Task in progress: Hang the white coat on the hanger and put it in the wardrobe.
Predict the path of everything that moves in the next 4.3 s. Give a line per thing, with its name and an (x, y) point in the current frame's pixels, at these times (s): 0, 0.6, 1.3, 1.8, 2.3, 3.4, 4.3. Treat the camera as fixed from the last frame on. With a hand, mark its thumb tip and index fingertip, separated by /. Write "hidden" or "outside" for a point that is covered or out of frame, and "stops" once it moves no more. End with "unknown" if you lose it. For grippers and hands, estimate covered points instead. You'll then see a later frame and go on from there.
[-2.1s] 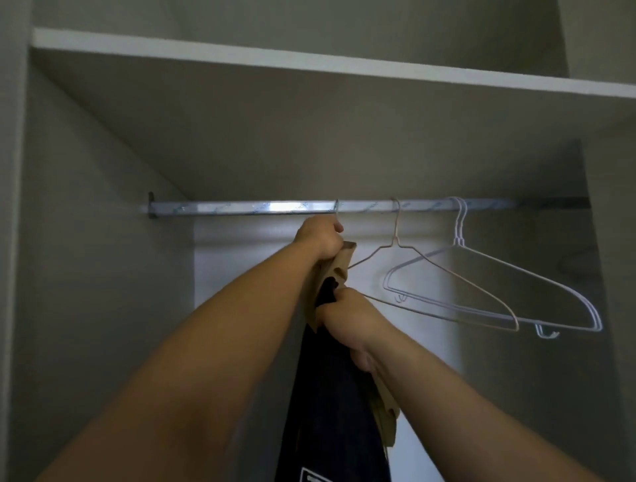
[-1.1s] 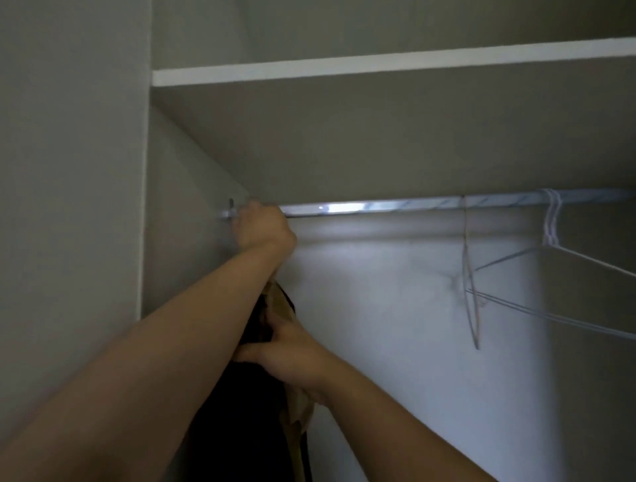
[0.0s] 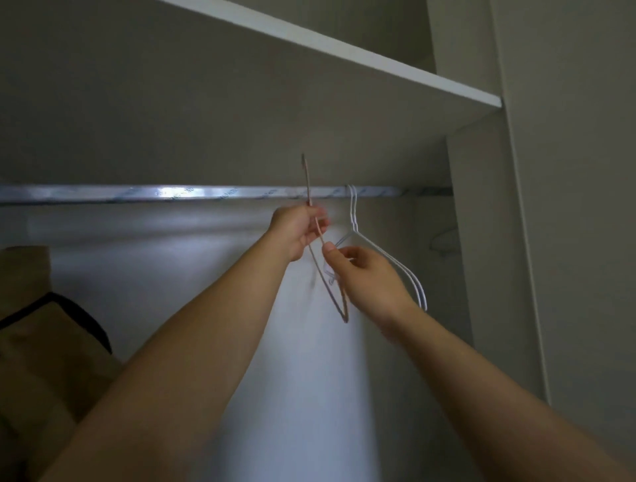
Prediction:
pink wire hanger: (323, 248) (527, 387) hidden hidden hidden hidden hidden
left hand: (318, 213)/(320, 209) (537, 332)/(537, 340) unknown
right hand: (327, 239)/(330, 256) (561, 380)/(560, 358) unknown

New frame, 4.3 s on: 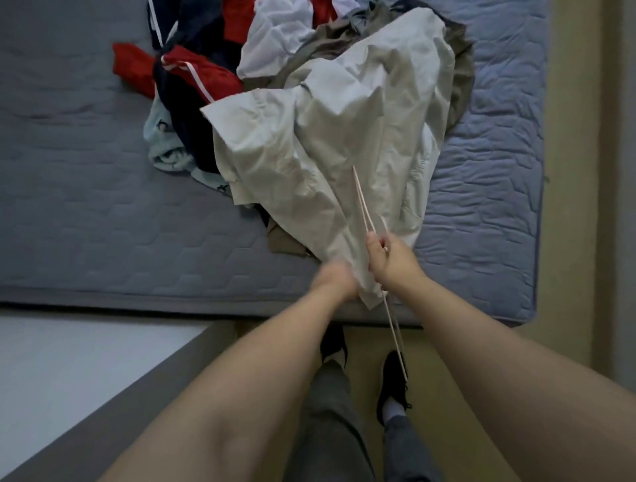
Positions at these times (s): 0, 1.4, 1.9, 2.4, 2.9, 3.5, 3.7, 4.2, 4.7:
pink wire hanger: (380, 263) (407, 271) (483, 299) outside outside hidden hidden hidden hidden
white coat with black lettering: (338, 159) (368, 198) (404, 219) outside outside outside outside hidden hidden
left hand: (353, 275)/(348, 272) (353, 242)/(340, 233) (441, 188)/(425, 193) unknown
right hand: (369, 229)/(370, 253) (398, 242)/(396, 261) (487, 236)/(471, 260) outside unknown

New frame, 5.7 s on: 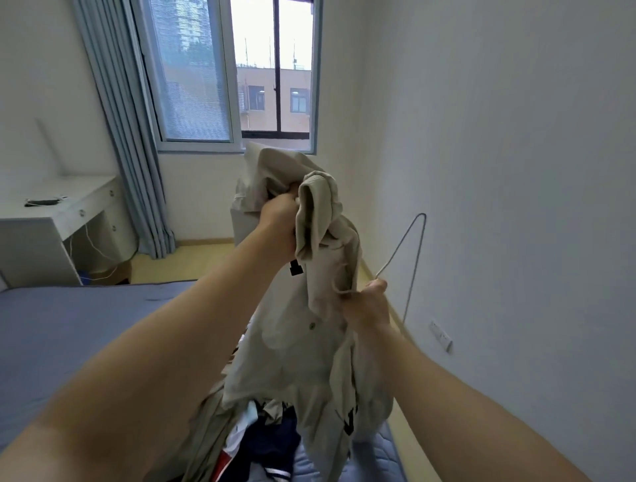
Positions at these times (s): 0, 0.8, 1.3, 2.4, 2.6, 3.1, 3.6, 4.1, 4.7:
pink wire hanger: (388, 288) (379, 220) (402, 235) (386, 312) (358, 296) (337, 343) (312, 315) (322, 325) (329, 319)
white coat with black lettering: (308, 303) (341, 370) (365, 365) (317, 391) (317, 394) (288, 385) (277, 363) (266, 377) (289, 379)
left hand: (296, 194)/(310, 193) (255, 273)/(256, 292) (338, 343)/(337, 341) (288, 238)/(284, 257) (281, 278)/(280, 278) (245, 264)/(247, 267) (218, 229)/(220, 237) (245, 249)/(237, 260) (302, 260)/(291, 270)
right hand: (334, 291)/(364, 288) (343, 222)/(352, 213) (369, 233)/(375, 226) (361, 268)/(366, 291) (355, 254)/(346, 285) (324, 313)/(327, 322) (305, 282)/(300, 282) (319, 295)/(312, 304) (307, 296)/(303, 293)

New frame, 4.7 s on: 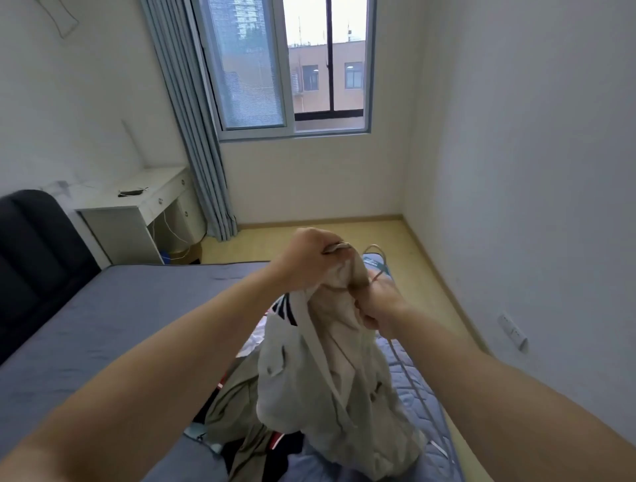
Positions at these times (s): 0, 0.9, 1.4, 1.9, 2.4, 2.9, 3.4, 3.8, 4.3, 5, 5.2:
pink wire hanger: (378, 313) (369, 237) (383, 260) (345, 239) (342, 241) (363, 226) (478, 255) outside hidden hidden hidden
white coat with black lettering: (333, 373) (336, 334) (321, 347) (332, 342) (327, 321) (361, 329) (412, 373) (548, 469) hidden hidden hidden
left hand: (347, 251)/(335, 260) (340, 213)/(332, 224) (362, 225)/(316, 235) (341, 222)/(289, 227) (329, 217)/(283, 234) (347, 205)/(315, 228) (469, 242)/(403, 262) outside/(507, 287) unknown
right hand: (354, 287)/(349, 284) (357, 228)/(352, 226) (378, 271)/(365, 275) (385, 335)/(388, 333) (422, 229)/(420, 241) (457, 183)/(451, 192) (531, 247)/(519, 255) outside unknown

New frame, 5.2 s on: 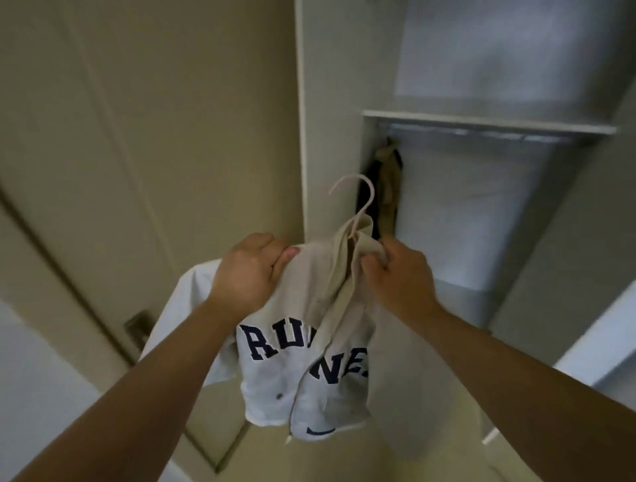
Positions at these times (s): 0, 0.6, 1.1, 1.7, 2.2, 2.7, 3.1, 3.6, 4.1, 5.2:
pink wire hanger: (351, 238) (453, 183) (454, 165) (443, 154) (448, 152) (450, 144) (448, 153) (443, 160) (443, 160) hidden
white coat with black lettering: (323, 343) (438, 252) (435, 212) (429, 198) (431, 201) (435, 200) (435, 206) (433, 205) (431, 211) (445, 236)
left hand: (293, 240)/(279, 257) (412, 188)/(407, 199) (444, 171)/(448, 178) (440, 158)/(443, 163) (444, 154)/(446, 155) (447, 158)/(452, 147) (447, 165)/(444, 161) (438, 160)/(442, 152) (431, 167)/(433, 153) (415, 251)/(413, 256)
right hand: (370, 254)/(382, 266) (463, 193)/(470, 205) (456, 177)/(456, 181) (440, 167)/(444, 169) (448, 166)/(451, 165) (456, 148)/(462, 145) (459, 159)/(462, 156) (457, 166)/(466, 163) (458, 167)/(466, 166) (422, 269)/(427, 264)

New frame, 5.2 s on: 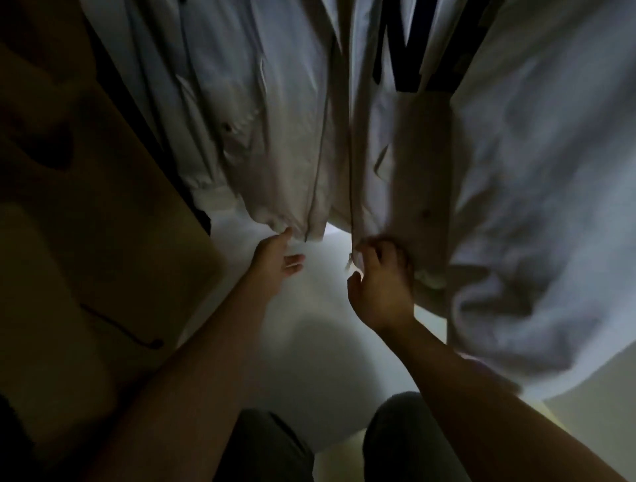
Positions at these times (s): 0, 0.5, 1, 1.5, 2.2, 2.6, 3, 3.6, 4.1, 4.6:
white coat with black lettering: (368, 139) (371, 179) (368, 199) (362, 208) (356, 215) (351, 219) (348, 221) (352, 222) (347, 220) (343, 226)
left hand: (294, 228)/(293, 239) (294, 244)/(306, 250) (322, 294)/(319, 272) (317, 284)/(306, 278) (334, 298)/(328, 295) (331, 296)/(321, 295) (329, 295)/(320, 296) (331, 294)/(325, 301) (322, 292)/(309, 314) (320, 297)/(309, 313)
right hand: (359, 278)/(361, 251) (359, 277)/(361, 286) (387, 282)/(372, 288) (363, 295)/(361, 297) (347, 315)/(343, 313) (336, 308)/(333, 309) (333, 304)/(327, 307) (333, 299)/(328, 303) stops

